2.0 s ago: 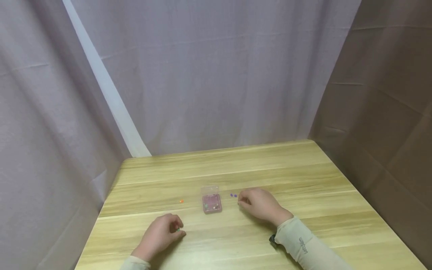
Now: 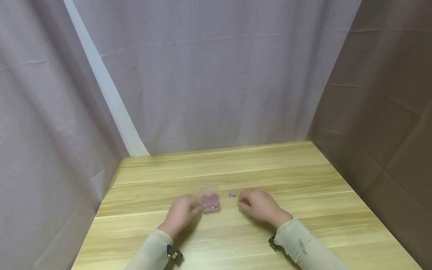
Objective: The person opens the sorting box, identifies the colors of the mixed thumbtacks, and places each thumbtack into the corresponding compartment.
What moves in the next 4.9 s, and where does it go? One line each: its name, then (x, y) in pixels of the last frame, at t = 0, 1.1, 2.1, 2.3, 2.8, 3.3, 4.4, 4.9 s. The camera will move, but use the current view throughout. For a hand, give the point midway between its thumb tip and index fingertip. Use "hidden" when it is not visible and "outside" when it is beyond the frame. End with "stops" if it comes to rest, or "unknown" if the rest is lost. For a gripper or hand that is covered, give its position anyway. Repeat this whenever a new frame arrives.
left hand: (210, 207) (210, 205) (184, 226) (185, 229) (183, 229) (183, 227) (210, 207) (217, 204)

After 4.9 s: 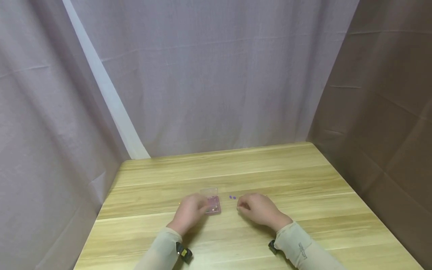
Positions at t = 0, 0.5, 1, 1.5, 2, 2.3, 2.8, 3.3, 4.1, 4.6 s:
purple thumbtack: (234, 198) (234, 198) (234, 198) (234, 198) (234, 196) (234, 196) (234, 197) (225, 198) (214, 197) (214, 199)
left hand: (217, 206) (216, 206) (197, 213) (192, 218) stops
right hand: (245, 208) (245, 208) (245, 208) (244, 204) (241, 198) (240, 197) (240, 197) (232, 199) (223, 199) (221, 199)

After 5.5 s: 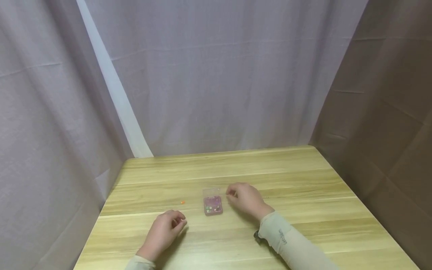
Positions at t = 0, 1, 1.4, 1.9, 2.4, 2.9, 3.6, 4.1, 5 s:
purple thumbtack: hidden (232, 197) (231, 197) (224, 197) (215, 198) stops
left hand: (194, 220) (193, 219) (193, 219) (193, 220) (192, 221) (191, 220) (187, 213) (187, 204) (190, 203)
right hand: (234, 195) (238, 196) (237, 197) (230, 197) (223, 199) (221, 198) (226, 197) (231, 198) (235, 196)

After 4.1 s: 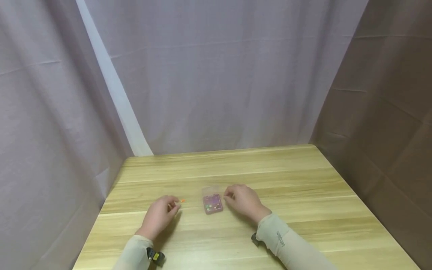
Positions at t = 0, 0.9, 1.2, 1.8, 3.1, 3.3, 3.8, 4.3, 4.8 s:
orange thumbtack: (182, 202) (182, 201) (181, 201) (189, 202) (206, 198) stops
left hand: (187, 203) (190, 202) (190, 202) (196, 204) (214, 199) (213, 199) (190, 196) (190, 199) (192, 202)

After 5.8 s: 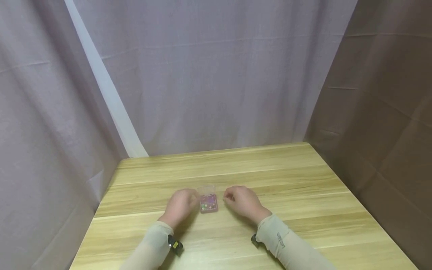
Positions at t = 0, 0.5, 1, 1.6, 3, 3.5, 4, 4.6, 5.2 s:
left hand: (207, 198) (210, 197) (210, 198) (204, 195) (208, 187) (208, 194) (210, 202) (211, 205) (207, 202)
right hand: (231, 198) (232, 198) (233, 199) (233, 199) (225, 208) stops

